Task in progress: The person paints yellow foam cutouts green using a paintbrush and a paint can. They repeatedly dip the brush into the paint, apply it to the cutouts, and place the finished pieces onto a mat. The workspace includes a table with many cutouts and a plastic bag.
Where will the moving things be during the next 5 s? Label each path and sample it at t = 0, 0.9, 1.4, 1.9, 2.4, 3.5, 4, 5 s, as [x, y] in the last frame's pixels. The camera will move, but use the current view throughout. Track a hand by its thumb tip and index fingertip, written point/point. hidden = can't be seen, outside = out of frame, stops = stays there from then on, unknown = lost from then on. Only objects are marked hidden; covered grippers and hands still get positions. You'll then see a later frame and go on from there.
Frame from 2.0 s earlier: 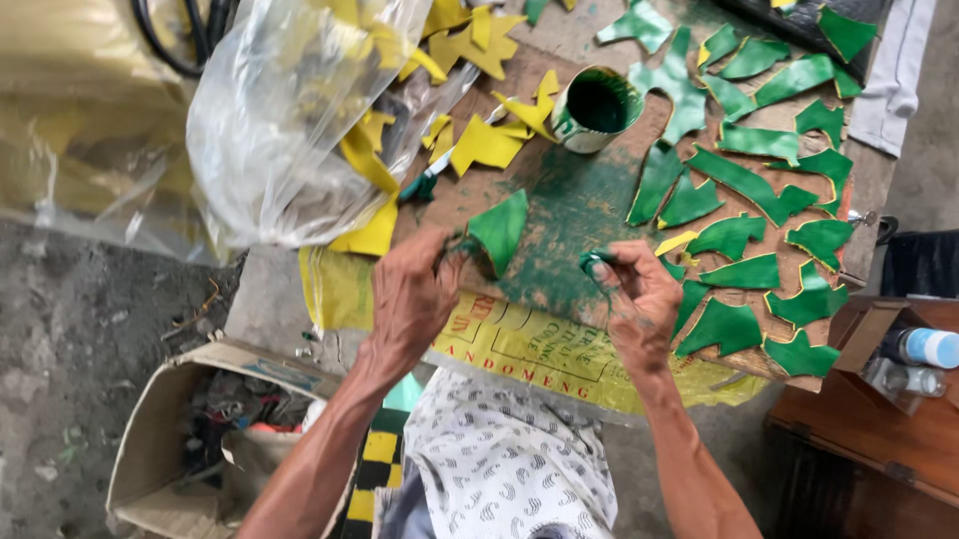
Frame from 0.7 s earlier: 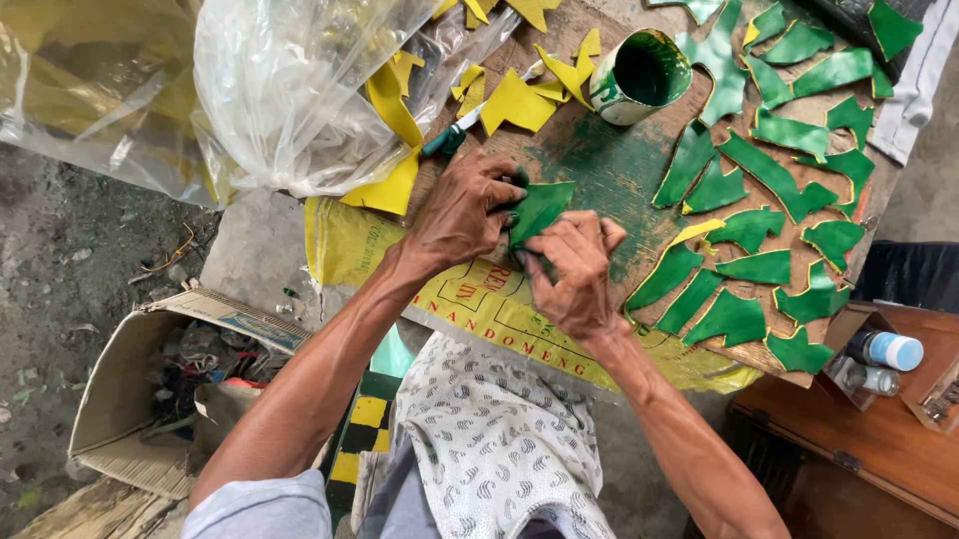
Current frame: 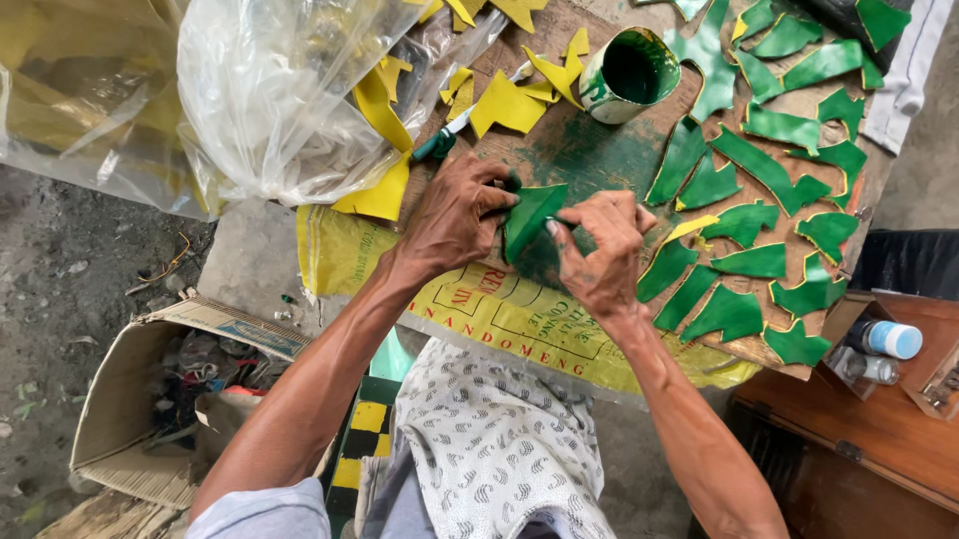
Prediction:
small green-stained paint sponge: [560, 228] [557, 222] [539, 255] [591, 192] [534, 251] [580, 214] [565, 194] [543, 196]
left hand: [502, 219]/[515, 203] [503, 217]/[514, 199] [496, 216]/[511, 189] [496, 212]/[514, 165] [497, 211]/[509, 159] [515, 259]/[502, 214] [518, 257]/[505, 233] [517, 256]/[505, 242]
right hand: [557, 220]/[569, 215] [536, 219]/[547, 219] [532, 246]/[540, 237] [569, 195]/[577, 199] [532, 242]/[540, 236] [570, 215]/[583, 210] [537, 199]/[548, 194] [520, 195]/[528, 191]

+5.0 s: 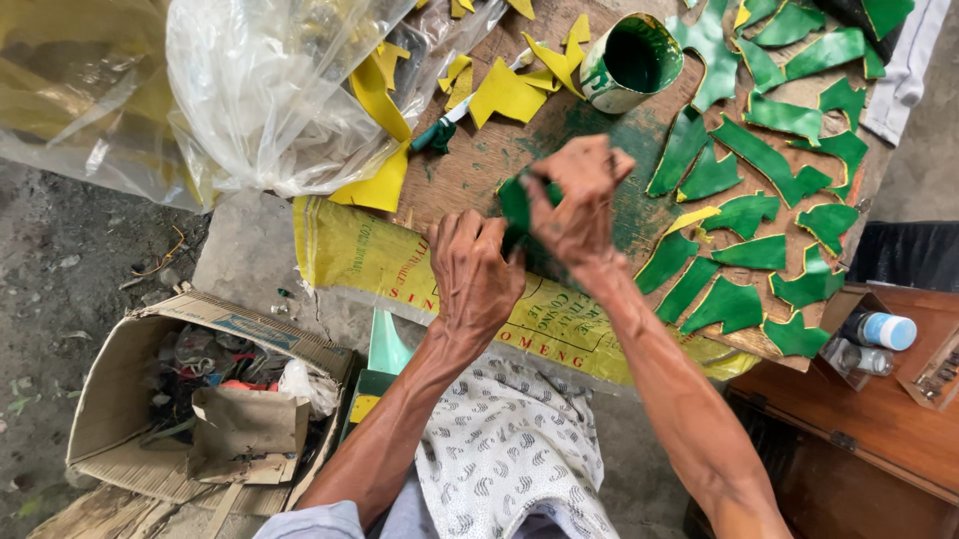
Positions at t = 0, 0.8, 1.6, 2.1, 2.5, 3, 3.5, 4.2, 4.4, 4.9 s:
triangular green foam cutout: [515, 204] [526, 208] [530, 206] [532, 200] [536, 200] [544, 205] outside outside outside outside
small green-stained paint sponge: [542, 186] [565, 180] [599, 185] [590, 208] [600, 227] [638, 243] [728, 197] [740, 183] stops
left hand: [517, 247]/[505, 232] [522, 248]/[507, 228] [517, 250]/[501, 232] [469, 206]/[494, 160] [489, 181]/[522, 154] [485, 197]/[527, 171] outside outside outside outside
right hand: [519, 185]/[527, 181] [533, 185]/[543, 180] [564, 194]/[576, 192] [588, 206]/[603, 203] [599, 228]/[614, 223] [636, 246]/[652, 241] [724, 198]/[741, 196] [736, 189]/[751, 183] stops

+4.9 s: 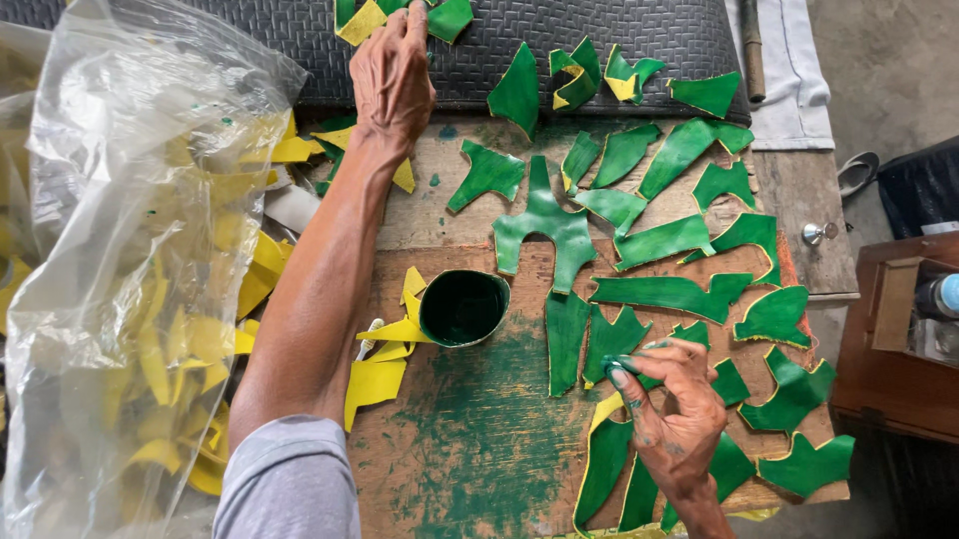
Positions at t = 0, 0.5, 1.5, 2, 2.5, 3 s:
small green-stained paint sponge: [616, 365] [627, 377] [511, 479] [467, 520] [464, 522] [461, 528]
narrow notched green foam cutout: [437, 21] [424, 15] [432, 477] [445, 468] [448, 461] [452, 457]
left hand: [402, 52]/outside [409, 33]/[394, 5] outside [432, 531]/[437, 501] [432, 527]/[445, 501] [431, 522]/[444, 496]
right hand: [616, 373]/[625, 362] [627, 385]/[636, 371] [520, 483]/[515, 464] [464, 524]/[461, 514] [462, 520]/[461, 518] [457, 527]/[458, 521]

